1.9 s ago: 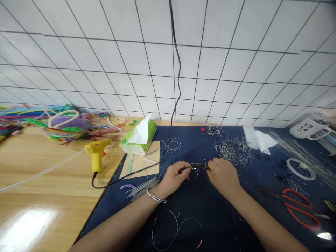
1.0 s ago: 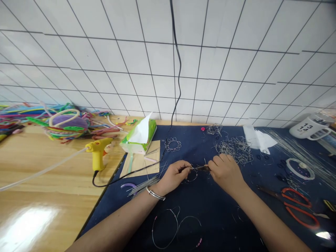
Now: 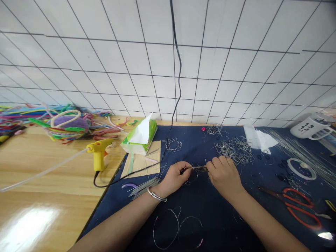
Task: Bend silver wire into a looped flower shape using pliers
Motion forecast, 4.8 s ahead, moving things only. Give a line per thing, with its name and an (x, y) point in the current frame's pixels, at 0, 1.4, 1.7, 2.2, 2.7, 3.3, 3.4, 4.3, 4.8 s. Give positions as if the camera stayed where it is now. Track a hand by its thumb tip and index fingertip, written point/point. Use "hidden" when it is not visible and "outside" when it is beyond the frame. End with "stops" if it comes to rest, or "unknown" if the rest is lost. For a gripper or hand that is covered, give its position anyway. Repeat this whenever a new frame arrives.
left hand: (190, 170)/(192, 173) (190, 171)/(193, 174) (191, 172)/(194, 174) (192, 171)/(195, 174) (192, 171)/(194, 175) (193, 172)/(194, 175) (193, 172)/(194, 174) (189, 164)/(190, 168) (189, 165)/(190, 166)

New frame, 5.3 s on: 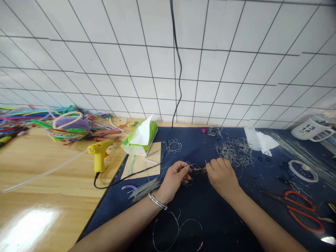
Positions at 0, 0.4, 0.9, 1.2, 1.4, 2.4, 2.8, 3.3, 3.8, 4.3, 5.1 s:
right hand: (212, 168)/(211, 171) (211, 169)/(211, 172) (213, 168)/(212, 171) (212, 168)/(210, 169) (212, 169)/(209, 168) (205, 172)/(211, 175) (202, 175)/(209, 179) (207, 174)/(210, 175) (207, 172)/(210, 175) (209, 171)/(211, 173) (203, 173)/(209, 178)

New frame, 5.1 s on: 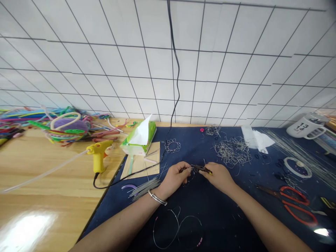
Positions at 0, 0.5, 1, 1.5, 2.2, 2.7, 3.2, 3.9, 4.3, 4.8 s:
right hand: (201, 171)/(208, 175) (203, 172)/(208, 175) (209, 168)/(211, 171) stops

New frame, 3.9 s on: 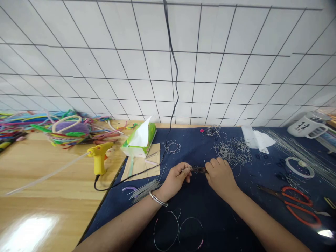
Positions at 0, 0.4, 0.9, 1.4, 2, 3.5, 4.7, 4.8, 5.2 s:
needle-nose pliers: (202, 170) (202, 170) (202, 169) (213, 165) (209, 171) (204, 169) stops
looped silver wire piece: (191, 172) (190, 173) (189, 173) (186, 172) (180, 172) (191, 172) (192, 178) stops
left hand: (190, 168)/(192, 173) (190, 168)/(192, 173) (189, 167)/(192, 168) (185, 164)/(186, 163) (181, 161)/(179, 161) (191, 170)/(192, 172) stops
right hand: (208, 170)/(209, 172) (209, 168)/(210, 171) (207, 169)/(209, 171) (216, 168)/(220, 167) (216, 173)/(216, 173) (201, 171)/(208, 177) stops

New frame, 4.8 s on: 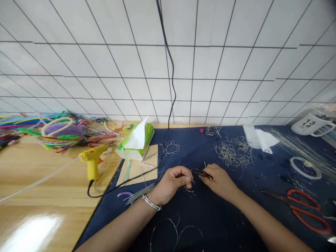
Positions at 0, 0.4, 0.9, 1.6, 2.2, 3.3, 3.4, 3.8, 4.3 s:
looped silver wire piece: (191, 184) (190, 184) (188, 178) (187, 177) (189, 180) (187, 180) stops
left hand: (191, 179)/(191, 179) (191, 177)/(191, 178) (186, 169)/(189, 171) (187, 169)/(187, 171) stops
right hand: (201, 176)/(206, 181) (201, 175)/(208, 181) (204, 172)/(208, 178) (205, 171)/(206, 174) (205, 170)/(206, 173) (201, 176)/(206, 180) (203, 175)/(206, 179) (210, 170)/(209, 171) (205, 171)/(206, 172)

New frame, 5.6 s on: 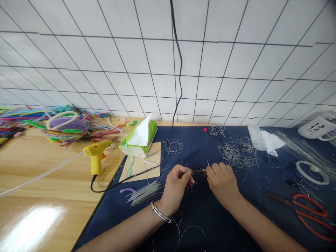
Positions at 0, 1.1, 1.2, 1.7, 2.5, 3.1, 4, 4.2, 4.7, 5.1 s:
looped silver wire piece: (190, 178) (193, 178) (193, 178) (192, 178) (193, 178) (194, 179) (196, 179) stops

